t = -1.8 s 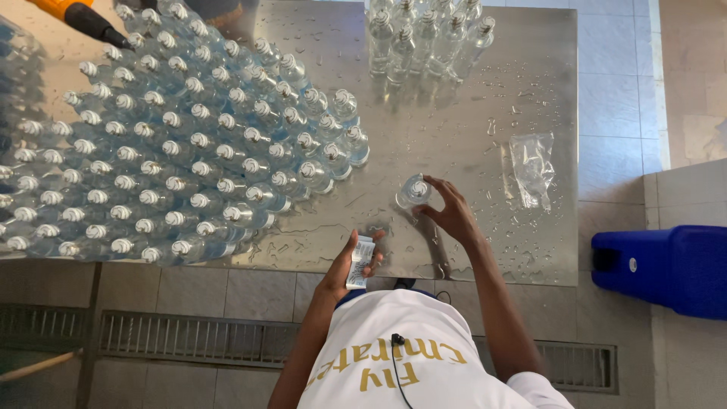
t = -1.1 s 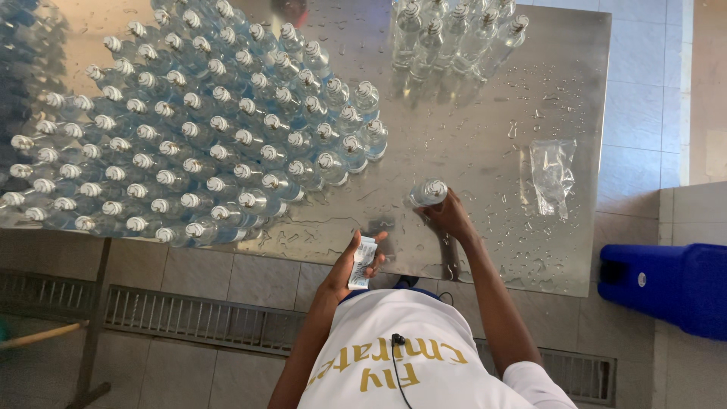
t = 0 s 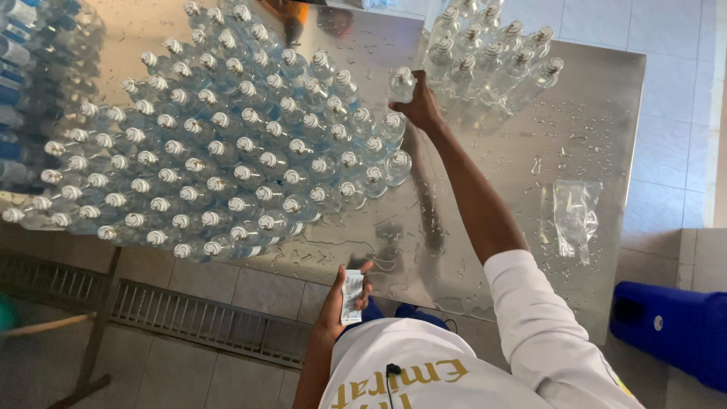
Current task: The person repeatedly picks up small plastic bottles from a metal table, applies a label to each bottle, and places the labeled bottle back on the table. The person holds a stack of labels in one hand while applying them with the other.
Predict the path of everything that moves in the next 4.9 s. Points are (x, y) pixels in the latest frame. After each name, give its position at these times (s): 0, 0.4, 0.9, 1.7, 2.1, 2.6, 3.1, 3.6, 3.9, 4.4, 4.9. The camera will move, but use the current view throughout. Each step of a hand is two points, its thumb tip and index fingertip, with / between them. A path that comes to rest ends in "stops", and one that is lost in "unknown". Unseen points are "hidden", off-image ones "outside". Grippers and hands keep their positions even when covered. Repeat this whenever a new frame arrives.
stack of labels: (352, 297) (351, 293) (355, 292) (406, 293) (409, 307) (409, 319) (411, 306) (404, 295) (400, 294) (398, 298) (386, 301)
clear plastic bottle: (401, 86) (366, 101) stops
clear plastic bottle: (457, 80) (457, 80) (454, 85) (457, 223) (457, 223) (457, 223) (457, 223) (457, 223) (457, 223) (456, 221) (451, 219)
blue and white sleeve label: hidden hidden hidden hidden hidden (414, 313) (418, 300) (460, 224) (460, 221) (452, 224) (445, 222)
left hand: (342, 268)/(372, 264) (339, 264)/(369, 261) (344, 263)/(374, 261) (403, 254)/(434, 277) (412, 268)/(435, 283) (412, 282)/(424, 305) (414, 272)/(435, 296) (400, 264)/(434, 274) (396, 263)/(429, 271) (392, 267)/(426, 274) (378, 271)/(411, 275)
right hand: (387, 105)/(411, 75) (394, 107)/(390, 88) (442, 89)/(475, 72) (430, 272)/(438, 258) (416, 298)/(423, 282) (421, 302)/(425, 291) (432, 290)/(435, 277) (475, 219)/(478, 212) (473, 225)/(476, 214) (453, 237)/(467, 203) (442, 235)/(455, 216)

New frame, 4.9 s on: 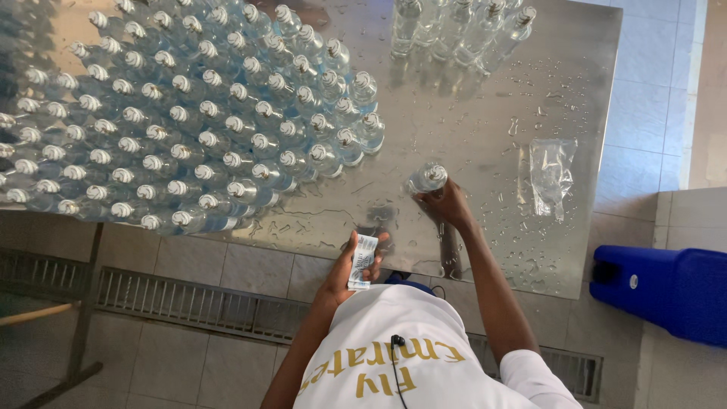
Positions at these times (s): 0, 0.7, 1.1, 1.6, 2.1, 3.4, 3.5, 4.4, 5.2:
stack of labels: (362, 262) (362, 261) (354, 259) (336, 266) (340, 266) (388, 249) (392, 253) (377, 253) (364, 259)
clear plastic bottle: (426, 180) (427, 179) (427, 154) (375, 55) (359, 73) stops
clear plastic bottle: (428, 25) (428, 25) (428, 25) (428, 25) (428, 25) (428, 25) (428, 25) (428, 25) (437, 170)
blue and white sleeve label: (420, 183) (420, 182) (422, 159) hidden hidden hidden hidden hidden hidden
blue and white sleeve label: hidden hidden hidden hidden hidden hidden (396, 248) (434, 171) (439, 168)
left hand: (352, 232)/(387, 236) (352, 232)/(387, 235) (344, 229)/(379, 232) (321, 241)/(355, 234) (325, 241)/(358, 233) (381, 214)/(416, 224) (387, 220)/(418, 242) (371, 219)/(404, 228) (357, 227)/(388, 232)
right hand: (418, 196)/(431, 177) (408, 186)/(442, 157) (415, 166)/(442, 137) (364, 67)/(379, 38) (414, 60)/(417, 50) (410, 237)/(417, 214) (405, 243)/(409, 220) (458, 168)/(457, 162) (439, 188)/(456, 150)

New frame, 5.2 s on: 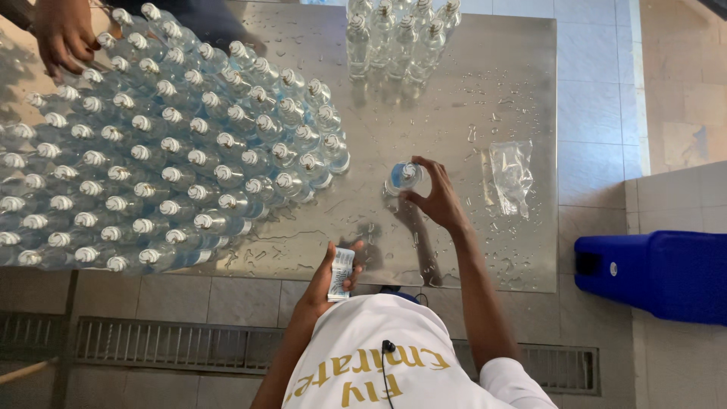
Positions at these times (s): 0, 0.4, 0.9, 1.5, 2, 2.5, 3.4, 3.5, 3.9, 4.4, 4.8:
stack of labels: (341, 274) (339, 278) (331, 281) (324, 287) (315, 287) (308, 284) (330, 283) (323, 280) (302, 267) (300, 273) (310, 276)
clear plastic bottle: (403, 180) (403, 177) (399, 180) (397, 182) (382, 162) (357, 134) stops
clear plastic bottle: hidden hidden hidden hidden hidden hidden hidden hidden (457, 59) (447, 94) (447, 97)
clear plastic bottle: hidden hidden hidden hidden hidden hidden hidden hidden (431, 56) (424, 77) (426, 75)
clear plastic bottle: hidden hidden hidden hidden hidden hidden hidden hidden (475, 30) (461, 65) (448, 48)
clear plastic bottle: hidden hidden hidden hidden hidden hidden hidden hidden (391, 3) (408, 45) (413, 64)
blue and white sleeve label: (401, 177) (398, 174) (393, 182) (391, 187) (378, 169) hidden hidden hidden hidden hidden hidden
left hand: (329, 243)/(362, 245) (328, 248)/(359, 248) (318, 252)/(351, 250) (309, 257)/(342, 255) (298, 258)/(332, 254) (290, 258)/(323, 251) (314, 264)/(347, 256) (308, 262)/(341, 256) (284, 250)/(318, 245) (287, 248)/(322, 246) (300, 250)/(332, 249)
right hand: (404, 196)/(414, 158) (388, 191)/(408, 157) (382, 191)/(412, 150) (376, 198)/(409, 159) (371, 181)/(385, 156) (364, 145)/(379, 114) (320, 44)/outside (330, 35)/outside (362, 37)/(371, 3) (381, 70)/(395, 50) (371, 103)/(382, 75)

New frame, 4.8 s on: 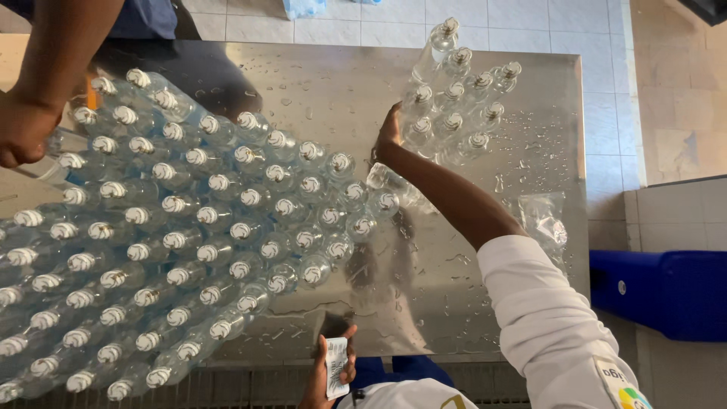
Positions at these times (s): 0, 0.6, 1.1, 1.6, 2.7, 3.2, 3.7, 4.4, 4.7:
stack of labels: (336, 367) (378, 362) (388, 370) (389, 356) (352, 347) (365, 362) (401, 378) (440, 361) (446, 388)
clear plastic bottle: (392, 182) (392, 182) (409, 209) (446, 244) (459, 255) (459, 255) (459, 255) (472, 308) (473, 313)
clear plastic bottle: (468, 148) (455, 192) (463, 226) stops
clear plastic bottle: (446, 127) (446, 166) (461, 204) stops
clear plastic bottle: (486, 118) (514, 212) stops
clear plastic bottle: (417, 100) (417, 100) (417, 100) (417, 100) (453, 119) (462, 152) (447, 171) (449, 226) (449, 226)
left hand: (323, 338)/(356, 328) (366, 334)/(397, 324) (377, 341)/(406, 331) (382, 326)/(412, 322) (343, 318)/(375, 312) (357, 332)/(387, 325) (390, 350)/(419, 338) (424, 331)/(458, 319) (437, 349)/(472, 366)
right hand: (384, 151)/(394, 120) (422, 198)/(420, 174) (407, 234)/(410, 205) (461, 267)/(451, 247) (440, 138)/(445, 119) (455, 169)/(462, 151) (452, 188)/(457, 195) (490, 331)/(484, 308) (466, 378)/(465, 357)

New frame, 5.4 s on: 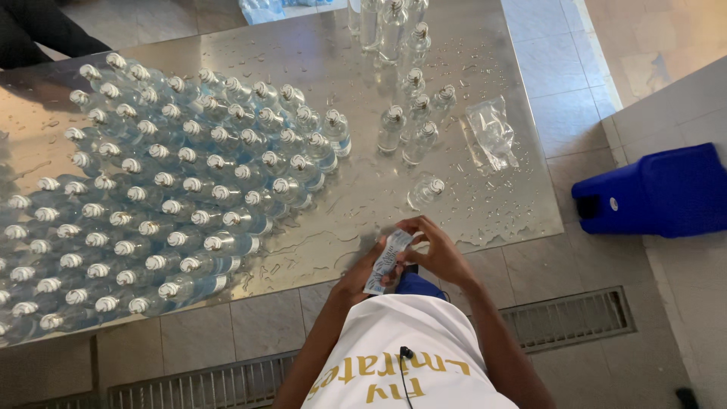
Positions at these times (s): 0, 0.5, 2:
stack of labels: (384, 265) (365, 265) (416, 243)
blue and white sleeve label: (392, 251) (419, 190) (443, 197)
left hand: (382, 236)/(406, 255) (356, 231)/(388, 236) (424, 219)/(426, 209)
right hand: (399, 255)/(396, 226) (436, 187)/(435, 179) (441, 200)/(434, 179)

